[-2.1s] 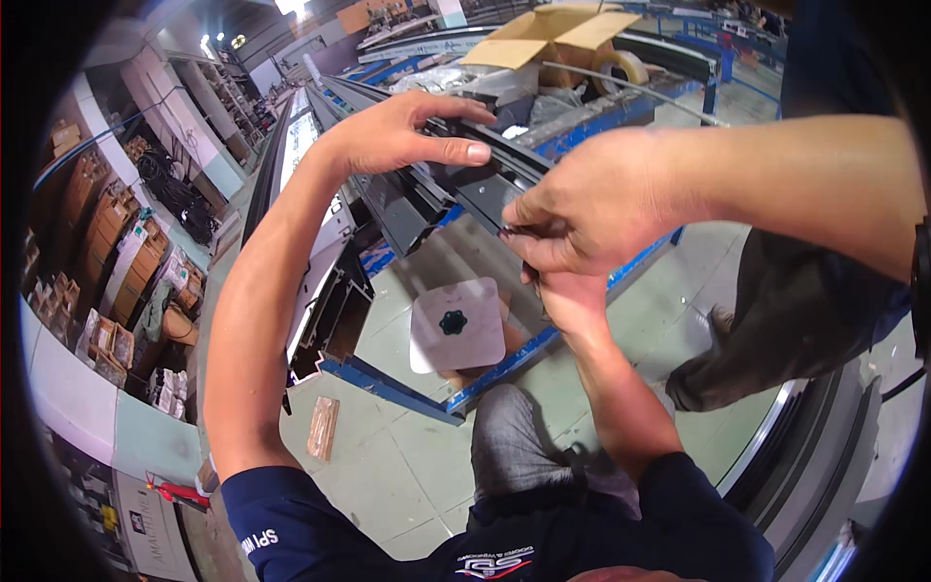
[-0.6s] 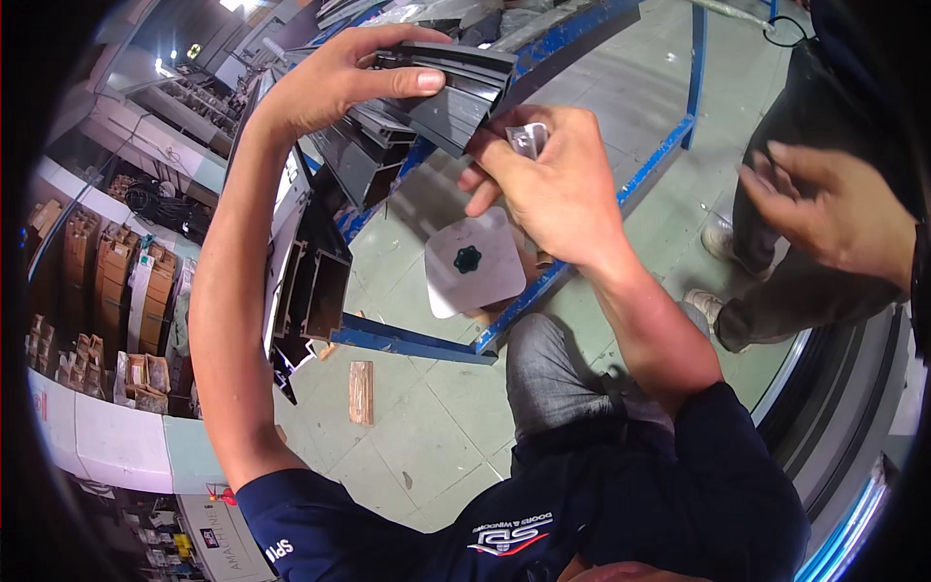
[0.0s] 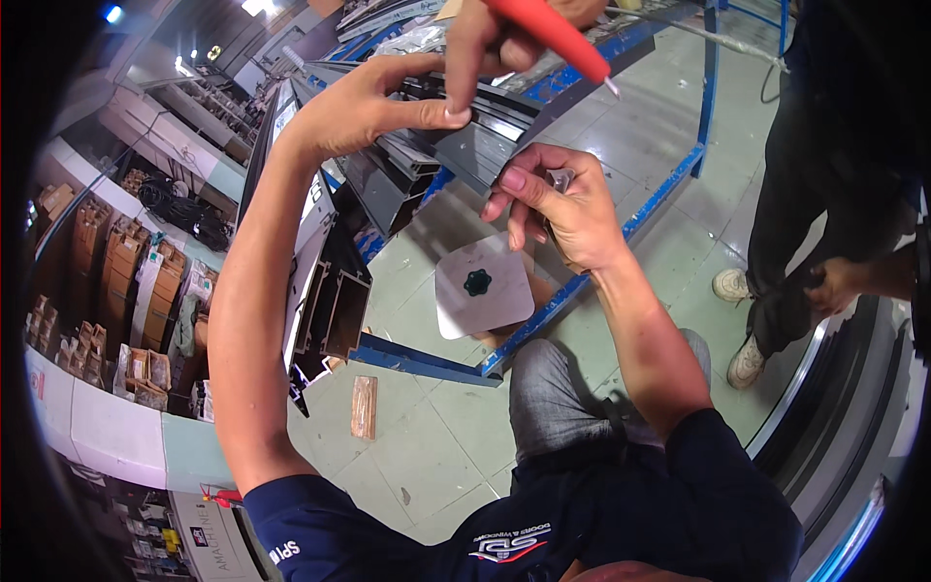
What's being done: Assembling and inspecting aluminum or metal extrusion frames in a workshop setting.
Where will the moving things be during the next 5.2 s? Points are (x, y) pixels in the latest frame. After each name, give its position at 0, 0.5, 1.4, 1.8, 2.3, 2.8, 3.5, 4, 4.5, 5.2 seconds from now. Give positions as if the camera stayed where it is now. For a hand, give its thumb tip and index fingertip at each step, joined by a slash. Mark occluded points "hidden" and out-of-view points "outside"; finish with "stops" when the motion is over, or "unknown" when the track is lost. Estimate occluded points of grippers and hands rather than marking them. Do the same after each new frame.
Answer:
long dark grey aluminum profile: (465, 128) (419, 129) (410, 118) (413, 112) (440, 116) (432, 122) (426, 120) (454, 129) (417, 117) (392, 111)
small silver metal connector: (557, 180) (562, 188) (562, 189) (567, 209) (591, 220) (555, 244) (553, 266) (557, 325) (559, 352) (574, 281)
left hand: (461, 113)/(470, 76) (357, 75)/(366, 70) (346, 105)/(362, 72) (341, 62)/(355, 23) (386, 76)/(383, 60) (381, 79)/(388, 58) (372, 78)/(379, 63) (746, 214)/(728, 220) unknown
right hand: (508, 172)/(502, 185) (510, 174)/(504, 190) (511, 170)/(507, 194) (525, 187)/(519, 214) (538, 193)/(536, 192) (535, 219)/(522, 175) (519, 243)/(524, 218) (546, 359)/(551, 366) (538, 352)/(543, 361) (565, 257)/(533, 203)

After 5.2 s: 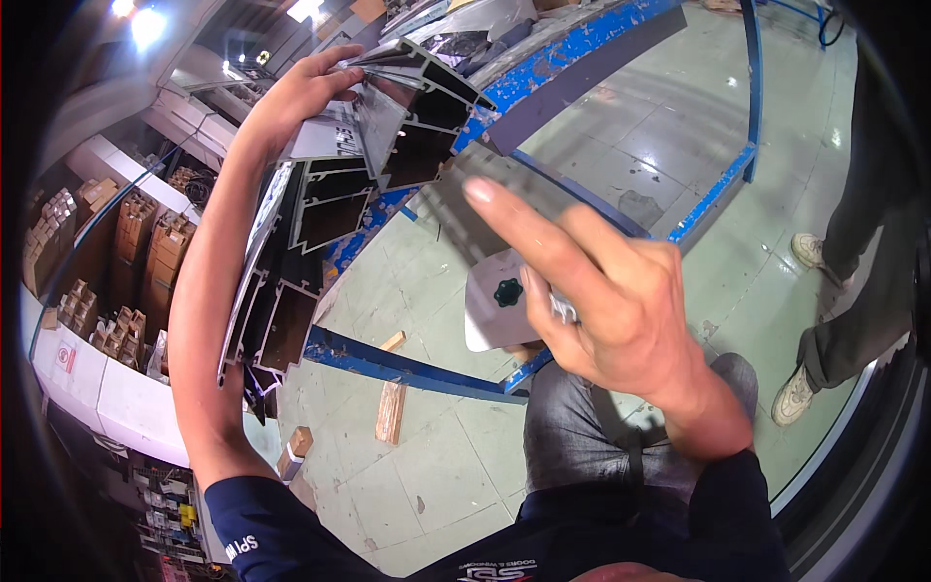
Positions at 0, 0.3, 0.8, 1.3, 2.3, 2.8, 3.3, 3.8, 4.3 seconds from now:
long dark grey aluminum profile: (396, 109) (413, 109) (394, 113) (373, 122) (417, 105) (425, 105) (410, 132) (392, 111) (392, 111)
small silver metal connector: (563, 310) hidden hidden hidden (552, 175) (523, 159) (664, 425) outside (274, 232)
left hand: (361, 72)/(368, 50) (361, 73)/(368, 56) (360, 72)/(369, 54) (353, 71)/(361, 58) (371, 75)/(373, 59) (371, 75)/(372, 61) (382, 109)/(380, 72) (322, 33)/outside (309, 162)/(317, 176)
right hand: (560, 275)/(496, 202) (533, 249)/(452, 165) (502, 258)/(446, 172) (501, 252)/(464, 167) (465, 175)/(486, 172) (443, 158)/(458, 158) (655, 380)/(655, 394) outside (709, 51)/(734, 43)

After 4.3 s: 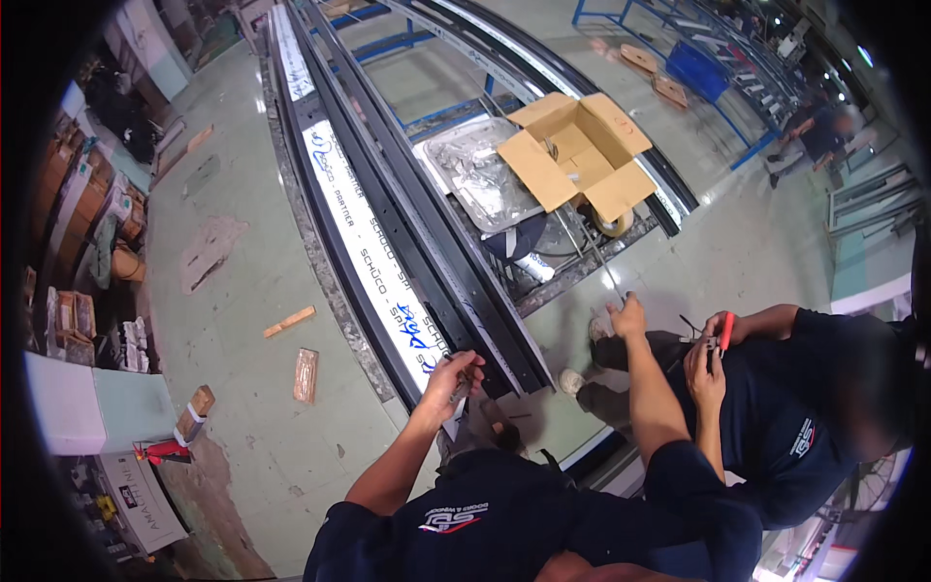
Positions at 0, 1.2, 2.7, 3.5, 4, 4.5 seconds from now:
small silver metal connector: (463, 384) (434, 367) (496, 416) (474, 408) (497, 379) (523, 388)
long thin metal rod: (599, 259) (583, 226) (581, 446) (572, 475) (559, 495) (552, 495)
left hand: (470, 351)/(480, 363) (439, 342)/(455, 350) (501, 403)/(509, 405) (466, 398)/(478, 401) (486, 361)/(497, 374) (513, 379)/(524, 380)
right hand: (611, 302)/(626, 298) (577, 238)/(583, 241) (584, 475)/(591, 484) (587, 514)/(595, 527) (566, 524)/(570, 541) (555, 524)/(557, 543)

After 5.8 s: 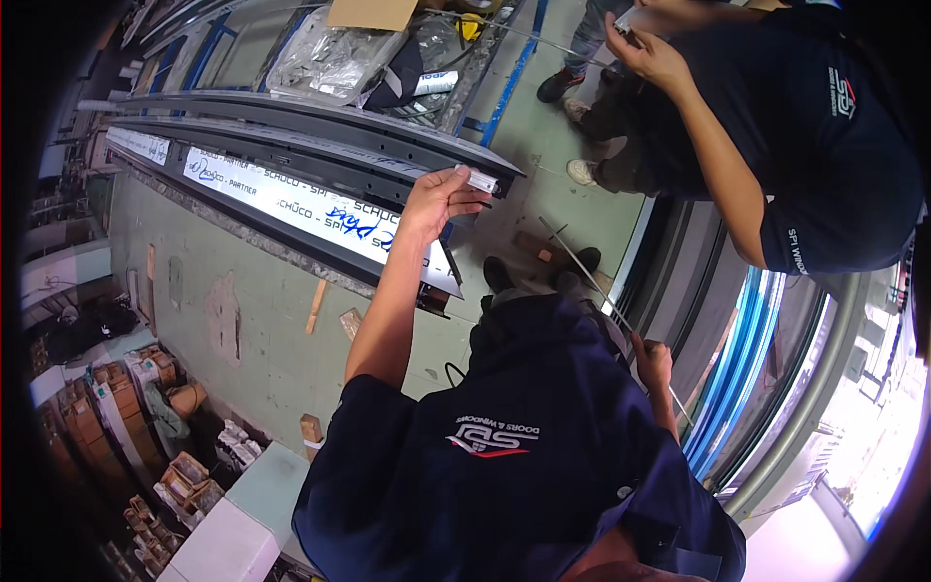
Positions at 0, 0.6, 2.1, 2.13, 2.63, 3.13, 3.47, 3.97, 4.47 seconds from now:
small silver metal connector: (477, 179) (479, 184) (409, 276) (403, 264) hidden hidden hidden hidden hidden
long thin metal rod: (608, 301) (608, 297) (594, 232) (595, 232) (589, 242) (581, 232) (576, 225) (569, 217) (592, 218)
left hand: (462, 167)/(475, 177) (466, 173)/(480, 179) (424, 269)/(419, 269) (417, 253)/(408, 253) (439, 164)/(402, 151) (437, 168)/(387, 144) (435, 169)/(384, 145) (435, 173)/(383, 150) (433, 158)/(393, 130)
right hand: (634, 336)/(642, 356) (634, 333)/(644, 352) (639, 256)/(636, 249) (641, 257)/(637, 250) (547, 86)/(541, 80) (508, 208)/(506, 206) (517, 189)/(505, 189) (519, 186)/(501, 186) (523, 189)/(506, 177)

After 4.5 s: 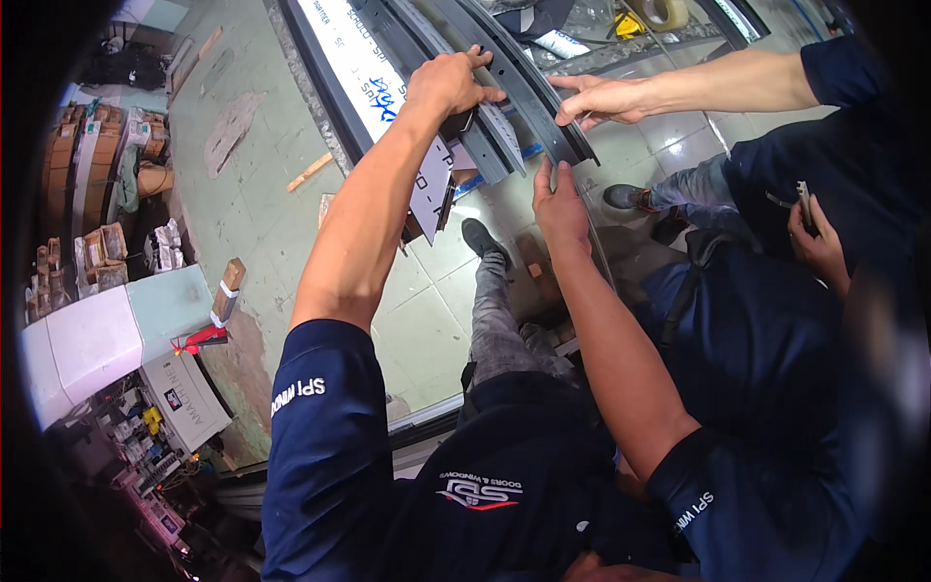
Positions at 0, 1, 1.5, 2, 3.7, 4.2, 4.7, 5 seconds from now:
small silver metal connector: hidden (399, 192) (338, 160) (276, 124) (447, 20) stops
long thin metal rod: (605, 265) (580, 326) hidden hidden hidden hidden hidden hidden
left hand: (501, 100)/(485, 52) (402, 178)/(404, 170) (345, 145)/(358, 114) (291, 138)/(272, 70) (437, 10)/(435, 8) (439, 24)/(432, 22) stops
right hand: (561, 192)/(555, 170) (456, 265)/(468, 261) (376, 196)/(368, 171) (406, 188)/(386, 165) (419, 324)/(428, 304) (398, 369)/(408, 356) (464, 307)/(463, 302) (466, 155)/(478, 148)

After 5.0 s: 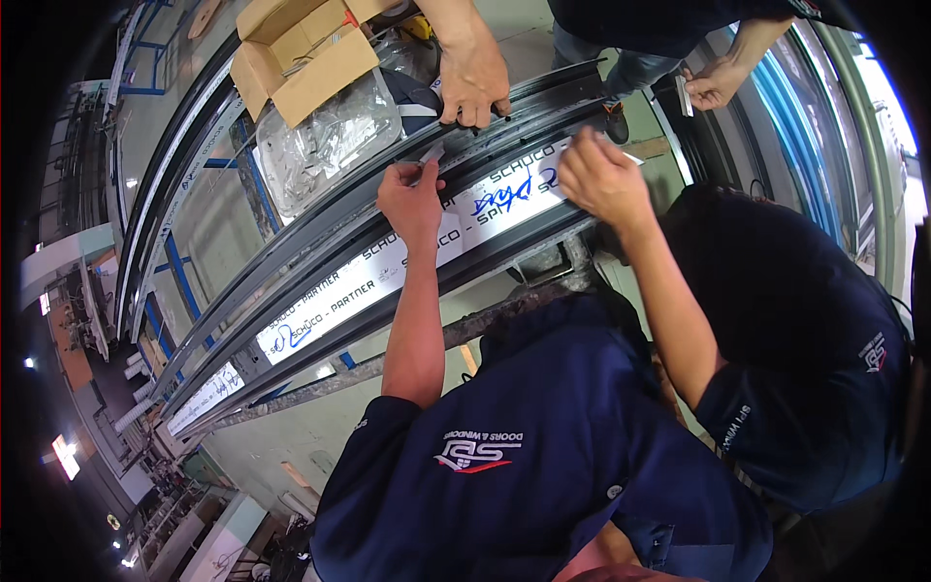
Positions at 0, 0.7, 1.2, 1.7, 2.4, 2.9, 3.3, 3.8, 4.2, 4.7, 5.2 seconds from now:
small silver metal connector: (431, 156) (421, 180) (440, 179) (435, 177) (435, 175) (438, 176) (445, 173) (450, 172) (451, 174) (449, 174) (441, 173)
left hand: (432, 161)/(425, 170) (407, 189)/(404, 187) (421, 188)/(420, 186) (418, 186)/(415, 186) (420, 184)/(414, 181) (422, 186)/(416, 182) (429, 181)/(423, 176) (434, 181)/(427, 179) (435, 183)/(428, 180) (432, 184)/(426, 184) (424, 183)/(421, 180)
right hand: (590, 149)/(587, 137) (529, 194)/(524, 188) (519, 194)/(521, 187) (517, 193)/(518, 185) (519, 195)/(517, 184) (522, 196)/(516, 184) (518, 194)/(515, 183) (525, 191)/(505, 178) (494, 238)/(468, 235) (527, 188)/(493, 171) (541, 152)/(500, 138)

